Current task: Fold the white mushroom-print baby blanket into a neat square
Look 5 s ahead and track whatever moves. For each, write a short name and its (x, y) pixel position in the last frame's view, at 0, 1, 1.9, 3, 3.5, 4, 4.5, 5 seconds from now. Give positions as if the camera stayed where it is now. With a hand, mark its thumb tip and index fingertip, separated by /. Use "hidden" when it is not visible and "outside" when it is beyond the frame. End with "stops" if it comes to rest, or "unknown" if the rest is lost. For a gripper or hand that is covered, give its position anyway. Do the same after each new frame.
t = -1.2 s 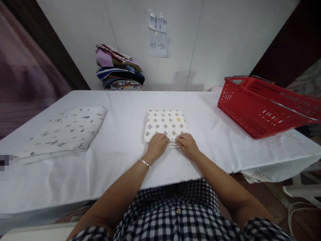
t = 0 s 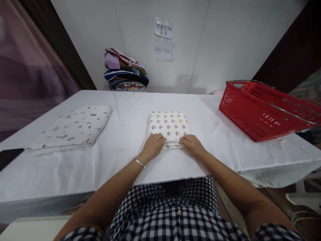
white folded blanket with small repeated print: (169, 127) (168, 128) (168, 129) (174, 130) (181, 126) stops
left hand: (163, 144)/(166, 142) (173, 140)/(173, 133) (167, 130)/(166, 126) (168, 139)/(159, 130) (158, 135)/(157, 127) (156, 130)/(159, 124) (159, 142)/(162, 133) (167, 140)/(169, 137)

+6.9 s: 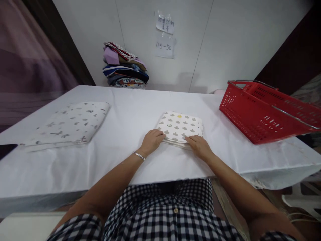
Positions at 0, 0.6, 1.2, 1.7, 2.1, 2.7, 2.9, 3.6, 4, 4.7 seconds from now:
left hand: (161, 137)/(165, 138) (163, 138)/(166, 137) (166, 140)/(169, 138) (168, 141)/(172, 140) (170, 143)/(173, 138) (172, 140)/(173, 138) (172, 139)/(173, 138) (171, 135)/(174, 136) (170, 140)/(172, 140) (171, 141)/(173, 141)
right hand: (189, 144)/(184, 139) (191, 147)/(182, 142) (179, 134)/(175, 132) (182, 127)/(182, 121) (185, 126)/(183, 123) (188, 142)/(185, 141) (189, 142)/(186, 142) (193, 136)/(188, 135) (191, 146)/(186, 142) (180, 135)/(176, 135)

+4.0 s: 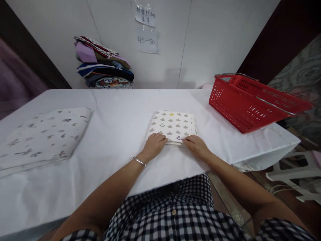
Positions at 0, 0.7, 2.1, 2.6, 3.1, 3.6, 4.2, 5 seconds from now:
left hand: (165, 141)/(167, 141) (166, 142)/(168, 142) (164, 141)/(167, 141) (165, 141)/(167, 140) (166, 139)/(168, 138) (167, 141)/(169, 136) (166, 141)/(168, 140) (173, 142)/(173, 140)
right hand: (187, 144)/(181, 141) (175, 135)/(171, 135) (170, 122)/(170, 116) (180, 127)/(177, 126) (188, 140)/(185, 139) (190, 145)/(185, 143) (192, 144)/(188, 142) (189, 146)/(186, 141)

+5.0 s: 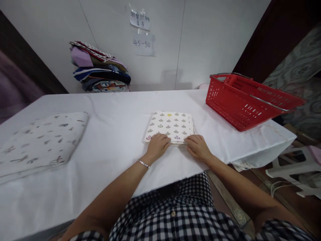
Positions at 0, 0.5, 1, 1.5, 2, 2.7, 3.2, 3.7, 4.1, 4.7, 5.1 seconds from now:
left hand: (170, 143)/(171, 141) (170, 142)/(170, 144) (143, 143)/(145, 141) (147, 139)/(149, 138) (147, 138)/(148, 141) (148, 142)/(149, 141) (150, 142)/(149, 142) (149, 141)/(149, 141) (149, 142)/(148, 144) stops
right hand: (187, 146)/(183, 141) (180, 145)/(177, 142) (175, 144)/(171, 144) (174, 143)/(170, 140) (169, 142)/(166, 140) (165, 142)/(162, 141) (165, 143)/(162, 140) (165, 144)/(161, 141) (165, 126)/(163, 125) (154, 113)/(157, 114) (156, 112)/(157, 113)

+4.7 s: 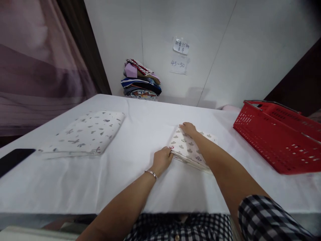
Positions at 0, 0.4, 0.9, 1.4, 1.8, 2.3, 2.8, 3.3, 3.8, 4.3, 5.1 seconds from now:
left hand: (171, 153)/(171, 155) (170, 154)/(170, 157) (170, 156)/(169, 158) (171, 156)/(170, 159) (170, 156)/(169, 159) (171, 156)/(168, 159) (175, 155)/(174, 153) (171, 156)/(172, 152) (171, 154)/(173, 150) (169, 155)/(173, 154) (178, 154)/(178, 155)
right hand: (180, 125)/(182, 127) (181, 124)/(181, 126) (181, 124)/(182, 126) (185, 126)/(188, 129) (185, 125)/(187, 129) (191, 131)/(191, 128) (202, 156)/(199, 150) (201, 167)/(196, 158) (198, 165)/(193, 158) (201, 165)/(195, 160) (199, 162)/(195, 160)

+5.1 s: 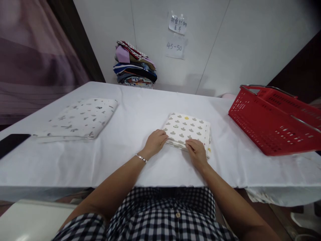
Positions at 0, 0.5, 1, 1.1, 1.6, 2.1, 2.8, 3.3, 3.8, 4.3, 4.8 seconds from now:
left hand: (167, 138)/(169, 139) (167, 143)/(170, 141) (175, 141)/(175, 138) (180, 147)/(183, 138) (180, 151)/(185, 140) (178, 131)/(177, 130) (177, 132)/(176, 126) (173, 130)/(165, 126) (172, 130)/(174, 122) (173, 129)/(172, 122) (172, 129)/(164, 123)
right hand: (188, 145)/(184, 144) (186, 149)/(183, 145) (192, 152)/(186, 147) (193, 153)/(186, 147) (178, 144)/(177, 135) (188, 144)/(191, 136) (194, 127)/(199, 122) (193, 128)/(198, 122) (173, 129)/(176, 122) (190, 127)/(195, 121) (191, 128)/(194, 122)

